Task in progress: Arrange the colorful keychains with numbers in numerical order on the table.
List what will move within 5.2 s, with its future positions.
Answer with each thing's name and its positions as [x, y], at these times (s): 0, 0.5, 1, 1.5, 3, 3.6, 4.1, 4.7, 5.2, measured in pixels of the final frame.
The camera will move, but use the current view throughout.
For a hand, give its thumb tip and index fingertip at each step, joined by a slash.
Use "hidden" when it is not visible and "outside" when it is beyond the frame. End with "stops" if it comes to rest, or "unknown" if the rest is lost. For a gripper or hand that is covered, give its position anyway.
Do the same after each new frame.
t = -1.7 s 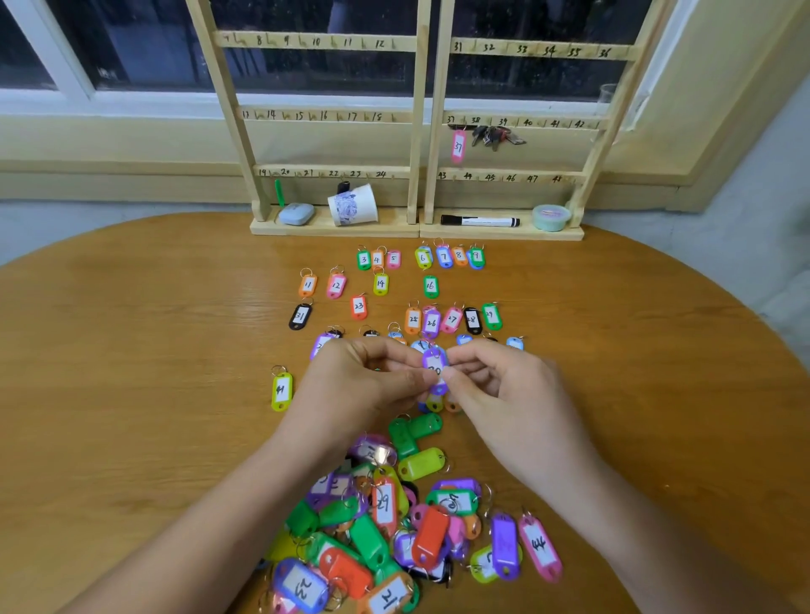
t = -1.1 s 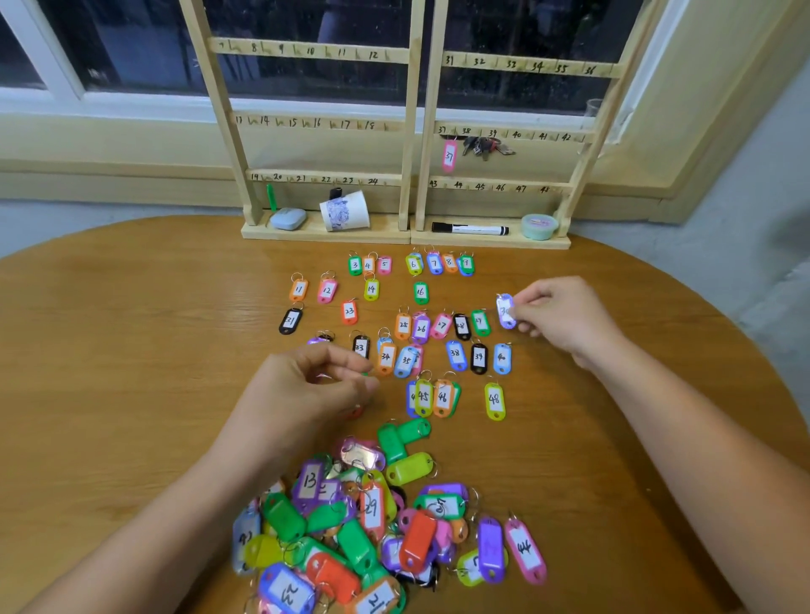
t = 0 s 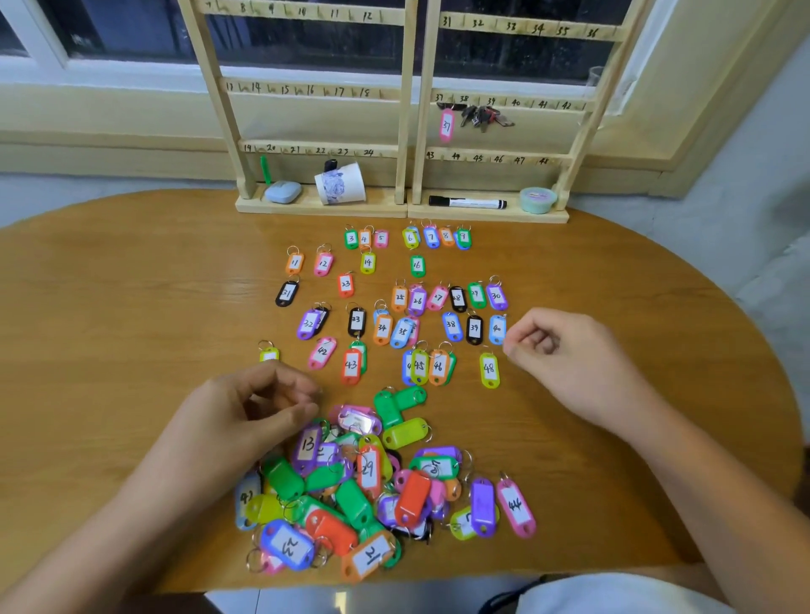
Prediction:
pink key tag 44: [515, 506] [515, 506] [512, 491] [516, 480] [469, 372] [465, 376] stops
orange key tag 21: [370, 556] [370, 556] [372, 550] [364, 540] [280, 255] [291, 254] [289, 272] [282, 263] [284, 263]
left hand: [314, 409]/[319, 392] [334, 518]/[337, 484] [382, 588]/[372, 540] [380, 562]/[366, 543] [276, 247]/[278, 256] [286, 251]/[286, 258] [281, 269]/[279, 276] [267, 261]/[276, 269] [271, 259]/[278, 266]
right hand: [511, 350]/[512, 357] [513, 552]/[529, 505] [519, 513]/[526, 494] [521, 499]/[535, 492] [477, 386]/[478, 384] [472, 392]/[472, 390] stops

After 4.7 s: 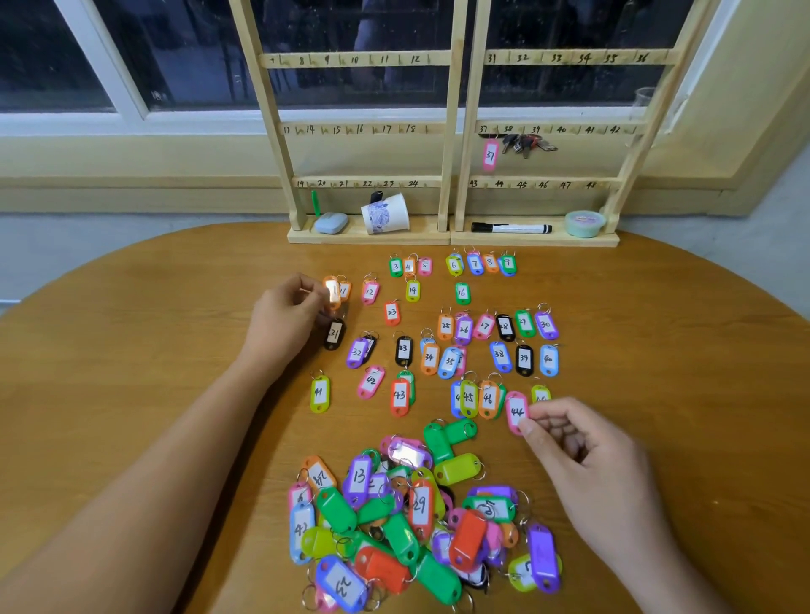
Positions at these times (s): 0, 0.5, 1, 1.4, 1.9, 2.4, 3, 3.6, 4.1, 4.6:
pink key tag 44: [516, 413] [516, 413] [516, 413] [521, 409] [503, 370] [470, 363] [432, 390] [439, 398] stops
orange key tag 21: [332, 292] [334, 293] [325, 304] [339, 317] stops
black key tag 31: [334, 333] [334, 333] [322, 356] stops
purple key tag 44: [544, 557] [544, 557] [544, 557] [544, 557] [544, 557] [544, 557] [544, 557] [544, 557] [543, 558] [536, 534]
left hand: [318, 291]/[326, 298] [323, 289]/[328, 296] [308, 306]/[317, 311] [331, 311]/[330, 324] [335, 341]/[318, 334] [322, 337]/[321, 337] [316, 343]/[307, 341] [310, 478]/[312, 447] [296, 558]/[301, 509] [305, 558]/[308, 505]
right hand: [524, 430]/[526, 429] [523, 431]/[525, 429] [523, 430]/[524, 429] [528, 425]/[528, 416] [512, 381]/[512, 373] [477, 365]/[481, 359] [439, 383]/[444, 379] [514, 488]/[512, 484] outside/[548, 568] [549, 578]/[564, 576]

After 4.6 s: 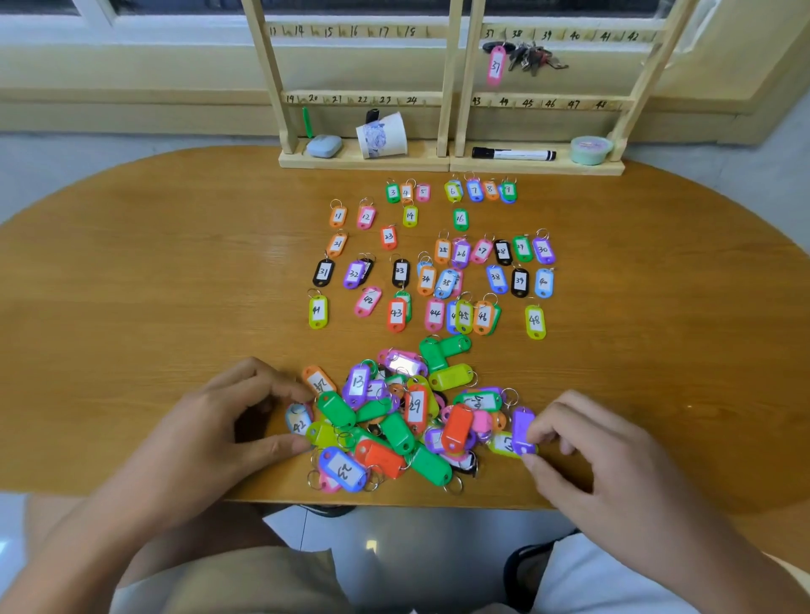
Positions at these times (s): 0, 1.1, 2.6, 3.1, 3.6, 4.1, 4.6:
light blue key tag 42: [299, 420] [322, 347] [367, 299] stops
purple key tag 44: [523, 430] [515, 365] [432, 311] [425, 314] stops
pink key tag 3: [299, 397] [299, 397] [299, 397] [299, 397] [296, 408] [307, 415] [293, 389]
yellow key tag 47: [504, 443] [504, 443] [504, 443] [504, 443] [504, 443] [516, 430] [527, 387]
left hand: [310, 446]/[310, 403] [318, 349]/[310, 342] [381, 286]/[363, 275] [359, 285]/[346, 283] [298, 411]/[293, 374] [303, 420]/[297, 399] [288, 382]/[282, 378]
right hand: [532, 465]/[546, 460] [527, 373]/[526, 373] [440, 304]/[446, 294] [454, 317]/[454, 322] [502, 429]/[504, 413] [514, 451]/[524, 433] [523, 395]/[532, 385]

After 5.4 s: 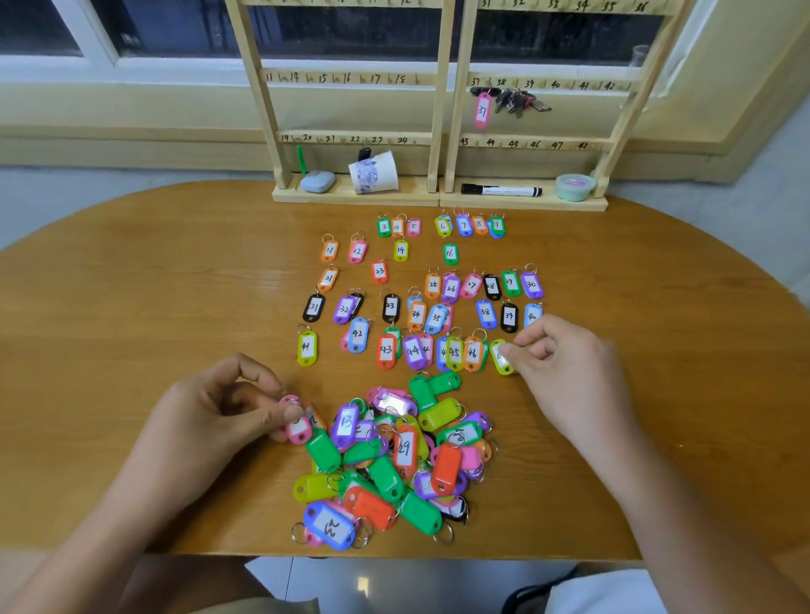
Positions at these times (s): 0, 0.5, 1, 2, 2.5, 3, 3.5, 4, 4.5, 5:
pink key tag 3: [295, 419] [309, 398] [360, 255] [385, 227] stops
orange key tag 24: [308, 420] [308, 420] [308, 420] [308, 420] [308, 420] [308, 420] [310, 420] [299, 411] [322, 354] [389, 297]
green key tag 40: [461, 436] [461, 436] [461, 436] [461, 436] [461, 436] [461, 436] [466, 435] [473, 431] [481, 371] [525, 272]
yellow key tag with blank back: [440, 414] [440, 414] [440, 414] [440, 414] [440, 414] [440, 414] [466, 392] [489, 390] stops
left hand: [299, 411]/[280, 395] [311, 380]/[305, 377] [362, 241]/[342, 234] [386, 216]/[368, 216] [359, 243]/[347, 240] [320, 382]/[323, 370] [306, 434]/[316, 411] [306, 418]/[300, 403] [312, 362]/[309, 344] [383, 286]/[387, 277]
right hand: [502, 346]/[519, 351] [511, 359]/[515, 370] [492, 387]/[500, 397] [490, 389]/[501, 403] [487, 402]/[489, 410] [479, 445]/[468, 415] [490, 443]/[485, 427] [494, 419]/[496, 422] [496, 347]/[494, 345] [541, 261]/[537, 257]

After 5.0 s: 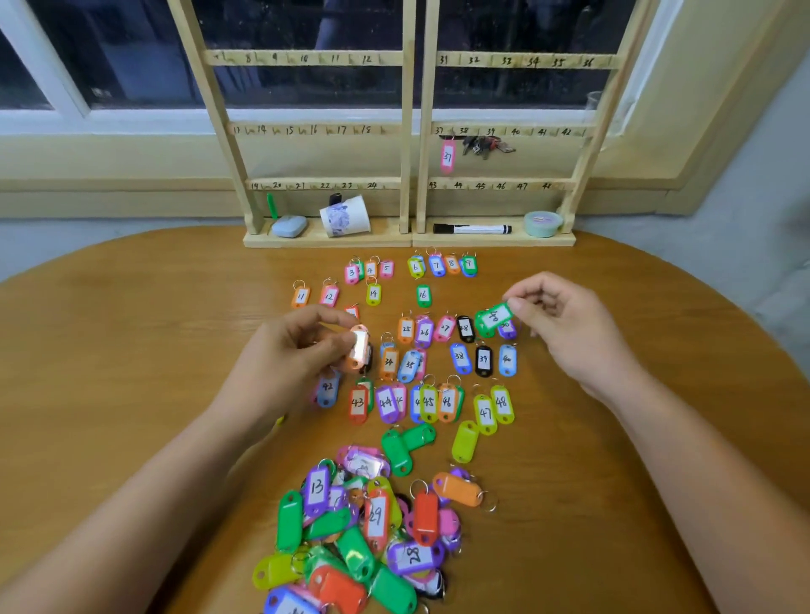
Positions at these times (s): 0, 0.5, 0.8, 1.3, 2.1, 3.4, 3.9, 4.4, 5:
orange key tag 24: [358, 348] [360, 345] [362, 351] [361, 355] [354, 326] [373, 317] [369, 339] [368, 323] [378, 322]
green key tag 40: [495, 317] [518, 304] [526, 314] [510, 357] [501, 359] stops
left hand: [351, 338]/[355, 329] [351, 335]/[349, 320] [358, 342]/[357, 326] [358, 345]/[355, 327] [341, 317]/[337, 303] [371, 306]/[359, 297] [367, 330]/[355, 319] [366, 309]/[353, 302] [360, 300]/[346, 294]
right hand: [510, 304]/[506, 301] [536, 298]/[534, 289] [542, 315]/[541, 302] [511, 337]/[505, 331] [509, 315]/[506, 314] stops

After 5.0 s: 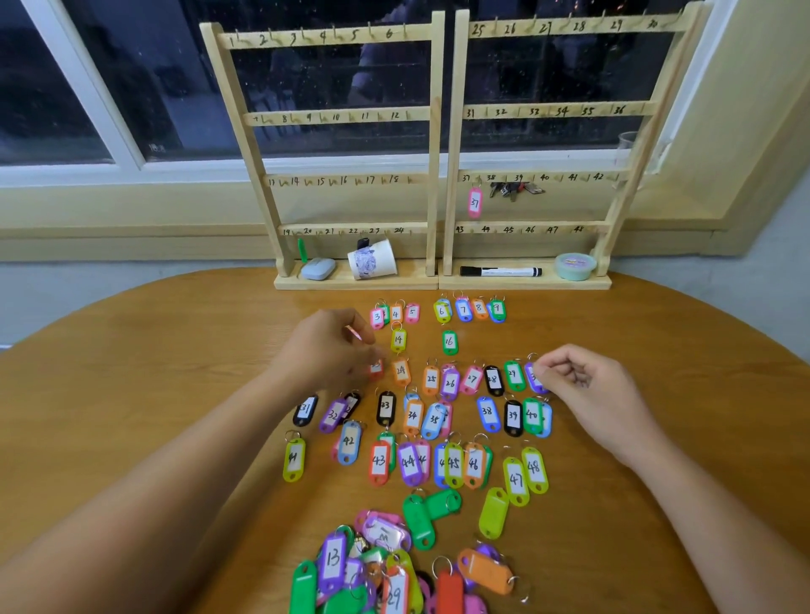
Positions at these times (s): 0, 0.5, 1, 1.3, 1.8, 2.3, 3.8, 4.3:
purple key tag 13: [332, 561] [332, 561] [332, 561] [332, 561] [332, 561] [331, 556] [357, 454] [352, 364]
orange key tag 38: [485, 572] [485, 572] [485, 572] [485, 572] [485, 572] [482, 569] [466, 467] [471, 381]
left hand: [384, 349]/[370, 343] [377, 362]/[374, 355] [392, 392]/[385, 381] [390, 391]/[377, 380] [325, 497]/[319, 490] [331, 582]/[310, 551] [346, 434]/[349, 443] [342, 347]/[344, 352]
right hand: [535, 371]/[533, 372] [536, 372]/[534, 373] [535, 372]/[533, 369] [537, 372]/[535, 372] [505, 518]/[510, 518] [484, 600]/[489, 586] [485, 476]/[479, 467] [484, 379]/[478, 383]

